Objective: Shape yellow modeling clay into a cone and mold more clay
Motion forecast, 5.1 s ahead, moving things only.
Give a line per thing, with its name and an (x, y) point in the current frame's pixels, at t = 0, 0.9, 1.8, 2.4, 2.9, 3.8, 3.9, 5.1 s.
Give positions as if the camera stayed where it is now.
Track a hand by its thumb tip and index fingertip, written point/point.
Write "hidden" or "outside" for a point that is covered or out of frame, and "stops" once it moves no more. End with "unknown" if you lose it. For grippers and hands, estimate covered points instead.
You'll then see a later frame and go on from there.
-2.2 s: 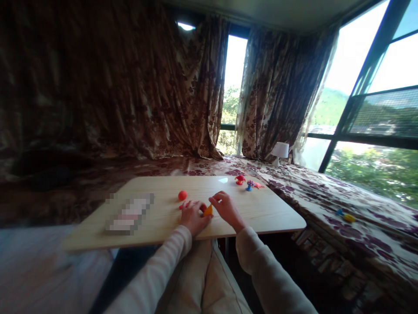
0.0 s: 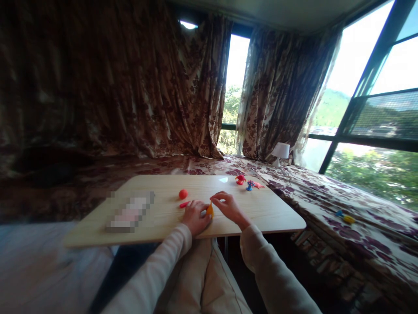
yellow clay cone: (210, 211) (210, 211) (204, 200) stops
yellow clay lump: hidden hidden hidden (194, 209) (194, 209) (207, 209) (207, 210) (220, 216)
left hand: (209, 215)/(211, 209) (209, 215)/(212, 210) (206, 203)/(205, 200) (199, 193)/(200, 192) (203, 189)/(203, 190) (204, 206)/(206, 207) (203, 208)/(205, 209) (203, 218)/(205, 216)
right hand: (212, 199)/(210, 201) (210, 201)/(210, 204) (221, 194)/(217, 196) (219, 199)/(215, 201) (219, 200)/(214, 201) (206, 211)/(205, 208) (207, 211)/(207, 208) (219, 214)/(213, 214)

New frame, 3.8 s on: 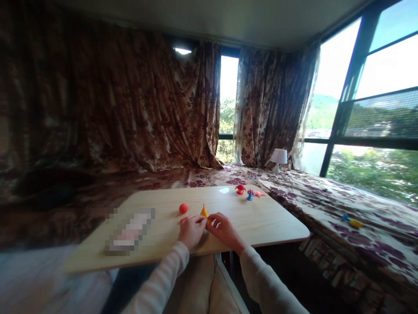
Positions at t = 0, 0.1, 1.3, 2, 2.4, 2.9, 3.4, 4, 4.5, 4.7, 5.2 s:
yellow clay lump: (208, 222) (208, 224) (222, 229) (218, 225) hidden hidden hidden hidden hidden hidden hidden
left hand: (205, 220)/(207, 220) (204, 222)/(206, 222) (204, 233)/(206, 230) stops
right hand: (207, 225)/(206, 221) (208, 225)/(208, 222) (221, 227)/(215, 228) (222, 225)/(215, 222) (220, 242)/(212, 234) (218, 225)/(216, 217) (220, 219)/(218, 215) (221, 221)/(219, 215) (217, 236)/(214, 225) (221, 219)/(219, 213) (219, 229)/(215, 219)

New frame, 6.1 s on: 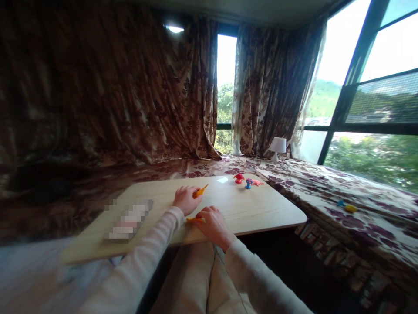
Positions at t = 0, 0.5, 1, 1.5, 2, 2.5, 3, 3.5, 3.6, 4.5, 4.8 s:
yellow clay cone: (200, 192) (224, 217) (221, 222) (221, 224) (218, 224) (216, 224) (213, 224) (212, 224) (213, 226) (215, 221) (212, 210)
left hand: (199, 196)/(200, 191) (225, 221)/(224, 215) (222, 225)/(222, 221) (221, 224)/(222, 223) (220, 220)/(221, 224) (213, 213)/(216, 219) (201, 217)/(206, 208) (191, 215)/(193, 208) (189, 216)/(192, 208) (208, 217)/(213, 208) (212, 215)/(214, 208)
right hand: (196, 220)/(196, 221) (245, 229)/(231, 217) (235, 234)/(222, 219) (234, 240)/(220, 221) (230, 239)/(218, 222) (223, 233)/(214, 217) (227, 246)/(216, 220) (227, 249)/(215, 221) (231, 256)/(216, 227) (230, 226)/(216, 204) (244, 212)/(234, 195)

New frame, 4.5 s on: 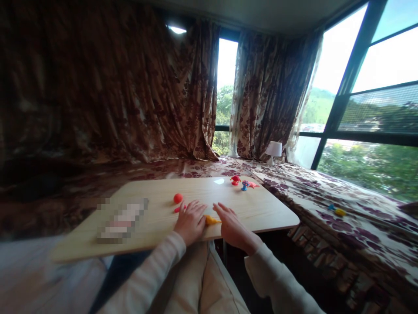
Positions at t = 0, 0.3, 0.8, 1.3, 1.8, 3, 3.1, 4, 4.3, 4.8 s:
yellow clay cone: (211, 221) (208, 210) (202, 209) stops
left hand: (204, 217)/(209, 208) (207, 216)/(209, 208) (202, 212)/(202, 213) (203, 204)/(204, 203) (204, 202)/(203, 206) (204, 201)/(204, 206) (205, 201)/(204, 205) (205, 194)/(204, 202) (200, 203)/(202, 203) (204, 205)/(204, 204)
right hand: (225, 226)/(212, 205) (239, 213)/(230, 196) (205, 207)/(201, 202) (206, 208)/(201, 207) (207, 213)/(202, 210) stops

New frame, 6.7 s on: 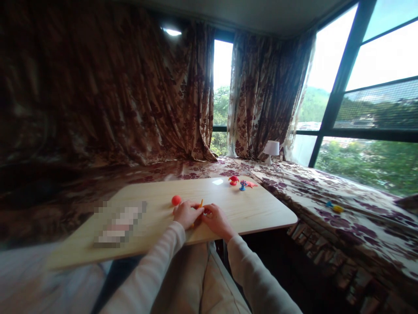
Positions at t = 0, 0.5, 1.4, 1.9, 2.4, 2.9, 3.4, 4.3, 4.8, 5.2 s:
left hand: (202, 208)/(200, 207) (200, 206)/(200, 206) (199, 203)/(199, 204) (198, 201)/(200, 203) (198, 199)/(200, 203) (198, 205)/(197, 208) (200, 207)/(199, 207) (199, 204)/(198, 206) (198, 201)/(198, 202) (197, 199)/(199, 200)

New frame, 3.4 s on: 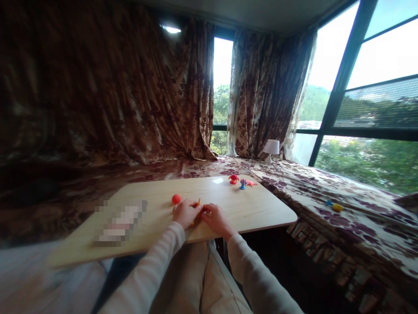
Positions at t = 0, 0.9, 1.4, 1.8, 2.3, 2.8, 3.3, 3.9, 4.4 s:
yellow clay cone: (199, 208) (199, 208) (199, 210) (199, 210) (198, 209) (193, 197) (200, 194) (203, 193) (204, 193)
left hand: (201, 206)/(200, 206) (199, 203)/(199, 205) (198, 199)/(198, 200) (198, 197)/(199, 199) (194, 195)/(196, 197) (191, 193)/(193, 192) (197, 192)/(200, 193) (199, 192)/(202, 191) (200, 192)/(204, 190)
right hand: (203, 214)/(199, 212) (204, 214)/(199, 211) (204, 214)/(199, 211) (204, 214)/(198, 211) (203, 214)/(198, 211) (207, 202)/(203, 198) (205, 186)/(202, 188) (247, 185)/(247, 178) (249, 187)/(246, 187)

